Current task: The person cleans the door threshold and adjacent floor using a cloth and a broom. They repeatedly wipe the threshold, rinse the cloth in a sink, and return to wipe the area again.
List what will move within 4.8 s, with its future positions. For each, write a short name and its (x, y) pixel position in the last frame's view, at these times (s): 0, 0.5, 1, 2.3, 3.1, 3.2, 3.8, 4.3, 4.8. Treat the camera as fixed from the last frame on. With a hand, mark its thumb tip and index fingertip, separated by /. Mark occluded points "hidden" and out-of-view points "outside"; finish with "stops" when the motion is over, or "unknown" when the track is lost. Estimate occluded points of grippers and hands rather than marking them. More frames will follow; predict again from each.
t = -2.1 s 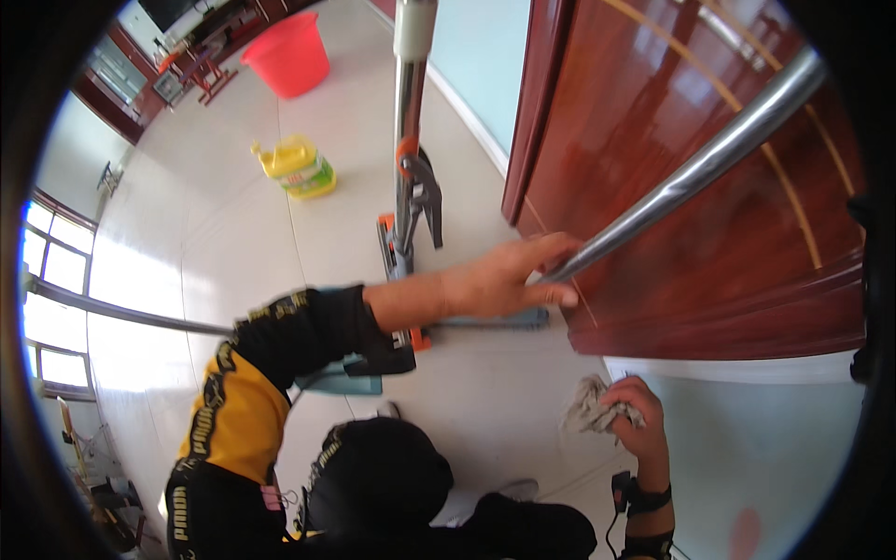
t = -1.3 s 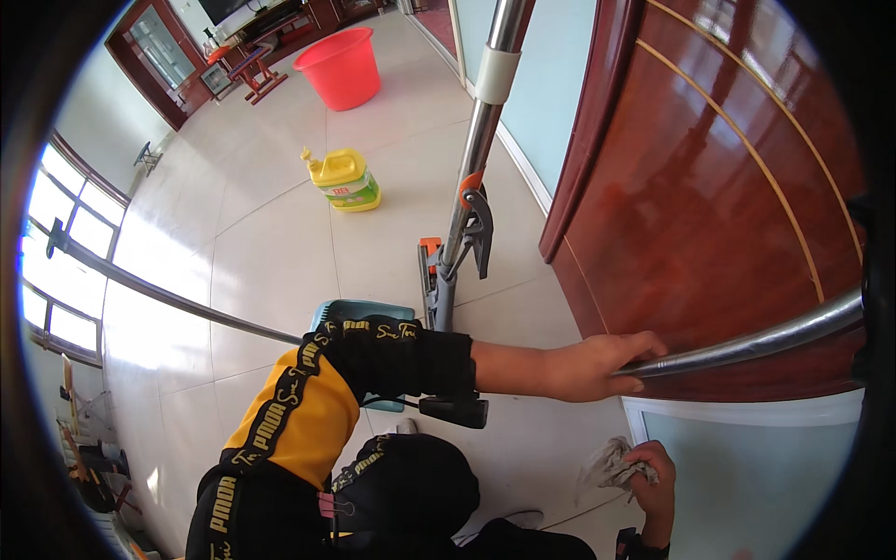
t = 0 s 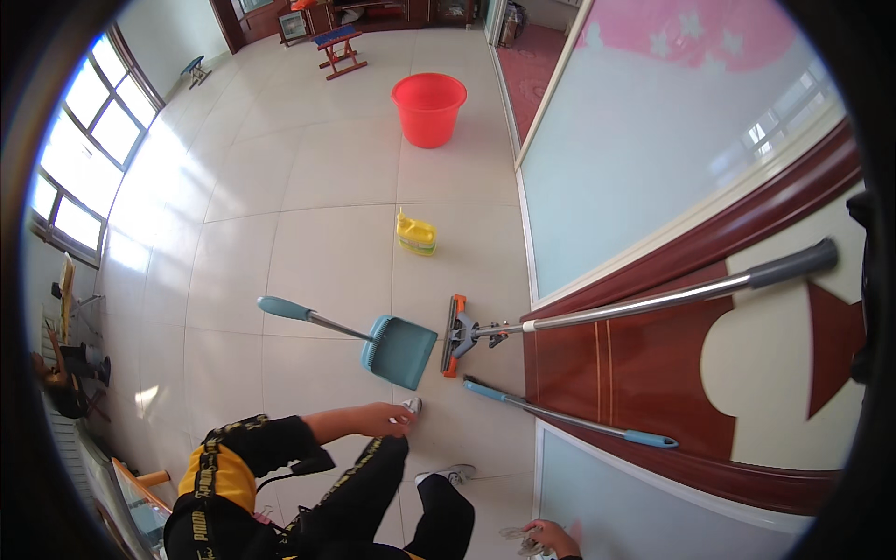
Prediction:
gray cleaning cloth: (532, 543) (499, 523) (473, 421) (413, 159) (531, 72) (536, 80) (636, 70) (665, 55) (684, 53)
left hand: (406, 431)/(416, 420) (270, 331)/(278, 326) (218, 206)/(228, 203) outside outside outside (580, 0)/(581, 3) (628, 16)/(629, 19) (666, 35)/(667, 38)
right hand: (530, 536)/(527, 532) (502, 508)/(501, 505) (480, 406)/(480, 404) (421, 154)/(420, 161) (538, 72)/(538, 76) (541, 79)/(541, 83) (637, 69)/(639, 71) (670, 55)/(671, 57) (689, 54)/(690, 58)

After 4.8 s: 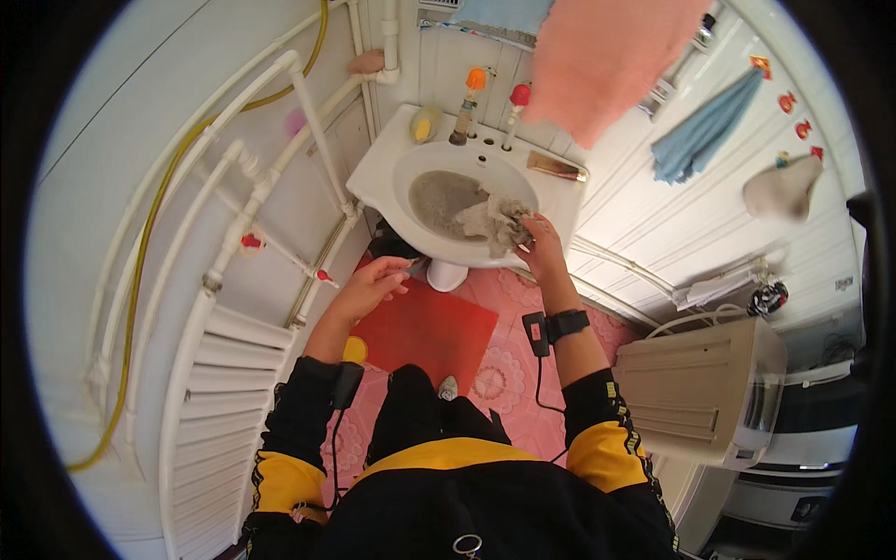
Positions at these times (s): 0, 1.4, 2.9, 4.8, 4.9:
gray cleaning cloth: (493, 223) (455, 209) (456, 226) (444, 216) (453, 215)
left hand: (400, 278)/(406, 266) (457, 200)/(463, 212) (444, 207)/(446, 225) (420, 190)/(419, 193) (420, 192)/(420, 196)
right hand: (526, 225)/(525, 219) (451, 211)/(456, 211) (467, 224)/(475, 230) (475, 224)/(483, 226) (494, 219)/(496, 224)

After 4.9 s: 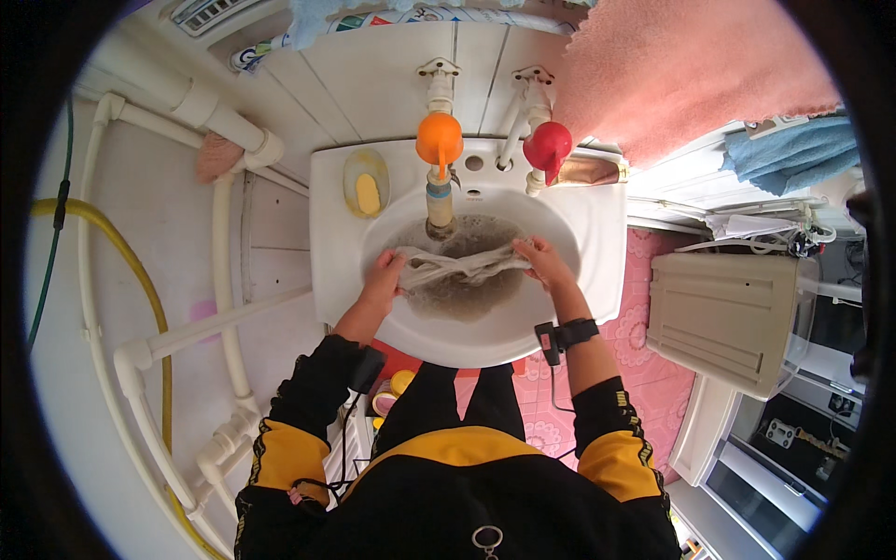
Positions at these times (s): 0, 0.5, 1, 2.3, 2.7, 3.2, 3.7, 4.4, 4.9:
gray cleaning cloth: (459, 265) (451, 265) (475, 261) (464, 265) (466, 268) (468, 281) (461, 278) (462, 289) (464, 275)
left hand: (404, 255)/(405, 252) (442, 253)/(454, 257) (431, 268)/(434, 264) (455, 269)/(460, 242) (463, 291)/(467, 242) (464, 290)/(462, 274) (450, 291)/(447, 283) (477, 305)/(469, 307) (451, 283)/(446, 272)
right hand: (512, 248)/(515, 246) (440, 287)/(444, 287) (521, 236)/(519, 232) (479, 258)/(468, 250) (472, 247)/(473, 246) (475, 240)/(464, 258) (476, 243)/(469, 241) (478, 231)/(468, 253) (477, 248)/(471, 252)

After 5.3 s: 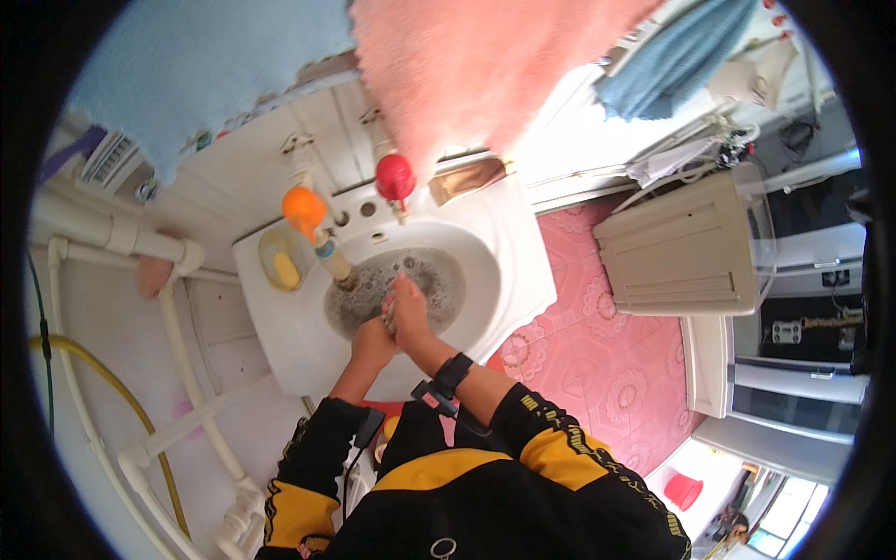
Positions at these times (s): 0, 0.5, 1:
gray cleaning cloth: (388, 314) (377, 331) (361, 311)
right hand: (401, 274)/(393, 289) (366, 280)/(371, 306) (384, 282)/(375, 281)

